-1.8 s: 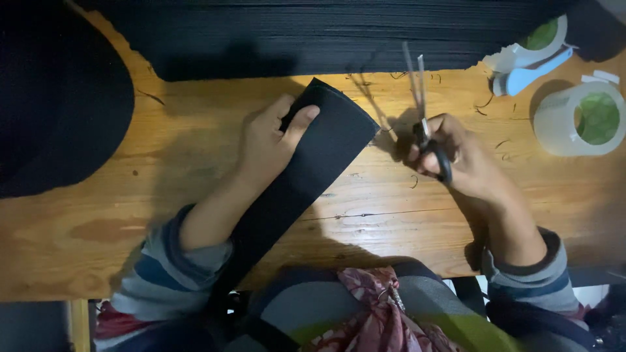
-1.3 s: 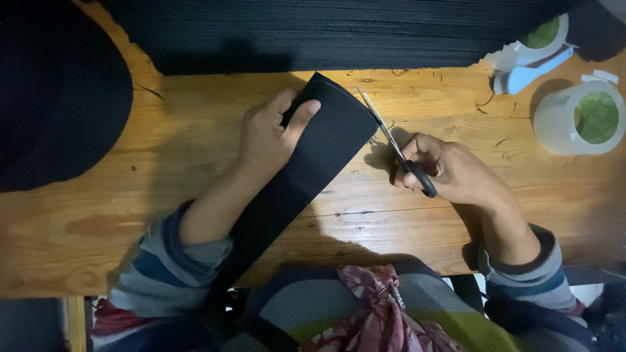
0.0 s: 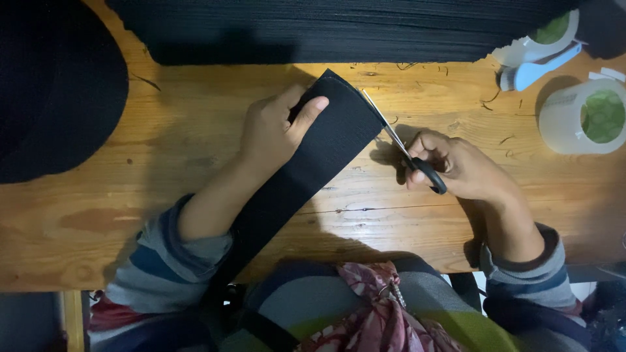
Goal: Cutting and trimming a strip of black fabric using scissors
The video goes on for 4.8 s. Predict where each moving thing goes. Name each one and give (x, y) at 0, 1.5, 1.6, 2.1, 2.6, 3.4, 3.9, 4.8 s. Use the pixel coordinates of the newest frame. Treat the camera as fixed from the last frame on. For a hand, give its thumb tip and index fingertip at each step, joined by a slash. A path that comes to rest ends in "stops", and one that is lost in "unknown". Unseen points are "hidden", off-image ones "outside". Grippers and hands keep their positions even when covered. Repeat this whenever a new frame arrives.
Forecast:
left hand: (323, 99)/(309, 103) (322, 98)/(302, 114) (319, 99)/(301, 112) (325, 100)/(307, 112) (322, 99)/(310, 108) stops
right hand: (404, 174)/(407, 167) (406, 177)/(415, 163) (405, 177)/(415, 163) (399, 182)/(403, 163) (400, 179)/(406, 161) (402, 182)/(412, 158) stops

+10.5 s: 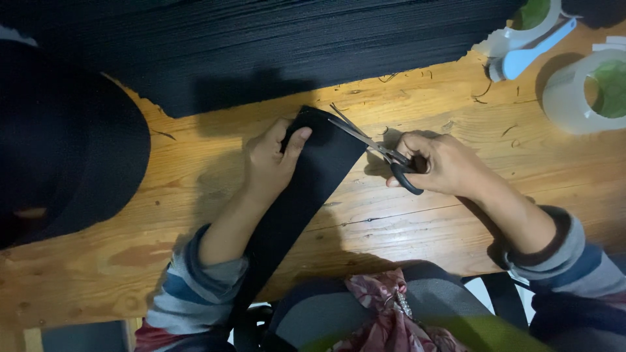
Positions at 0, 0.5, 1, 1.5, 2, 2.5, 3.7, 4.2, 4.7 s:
left hand: (309, 122)/(295, 142) (307, 121)/(296, 140) (304, 123)/(296, 140) (305, 124)/(294, 145) (310, 129)/(304, 139) (308, 130)/(303, 142) (317, 135)/(306, 153) stops

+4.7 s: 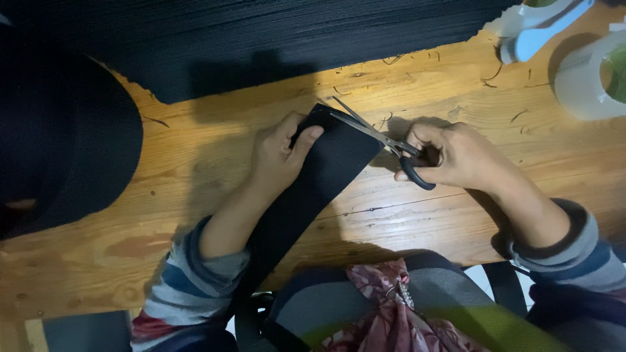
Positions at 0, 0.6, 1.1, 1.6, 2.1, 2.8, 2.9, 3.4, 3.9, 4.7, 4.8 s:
black fabric strip: (295, 198) (298, 199) (299, 200) (300, 202) (300, 202) (302, 202) (303, 202) (301, 202) (305, 204) stops
left hand: (317, 124)/(307, 139) (318, 126)/(313, 139) (322, 126)/(312, 139) (325, 128)/(313, 141) (324, 127)/(314, 140) (327, 133)/(314, 140) (327, 132)/(315, 143) (328, 130)/(316, 140) (328, 135)/(317, 141) (340, 133)/(327, 141) (340, 132)/(321, 145)

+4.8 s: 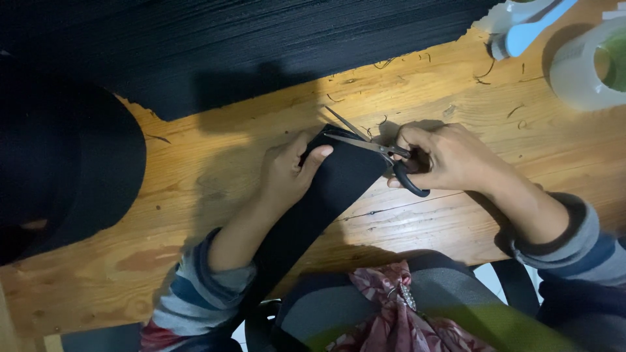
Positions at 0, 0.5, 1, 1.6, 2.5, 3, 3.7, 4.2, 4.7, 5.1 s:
left hand: (332, 139)/(315, 152) (331, 135)/(320, 146) (327, 148)/(317, 151) (331, 142)/(322, 140) (329, 148)/(322, 140) (331, 148)/(325, 136) (331, 147)/(325, 132) (333, 146)/(328, 127) (329, 151)/(325, 140) (335, 150)/(328, 143)

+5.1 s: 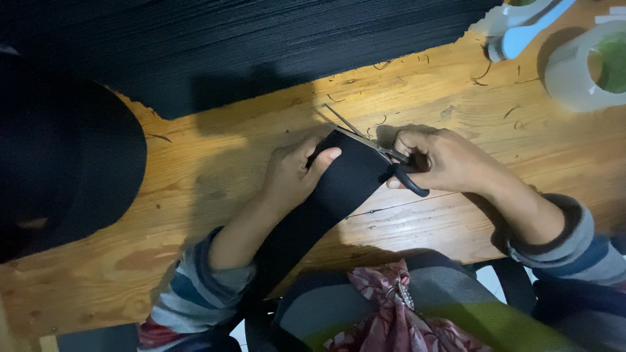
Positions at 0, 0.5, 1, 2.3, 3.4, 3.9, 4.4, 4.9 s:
left hand: (336, 149)/(329, 142) (338, 146)/(332, 131) (331, 148)/(325, 141) (347, 146)/(334, 146) (344, 154)/(332, 157) (343, 153)/(327, 158) (343, 151)/(331, 154) (344, 154)/(332, 157)

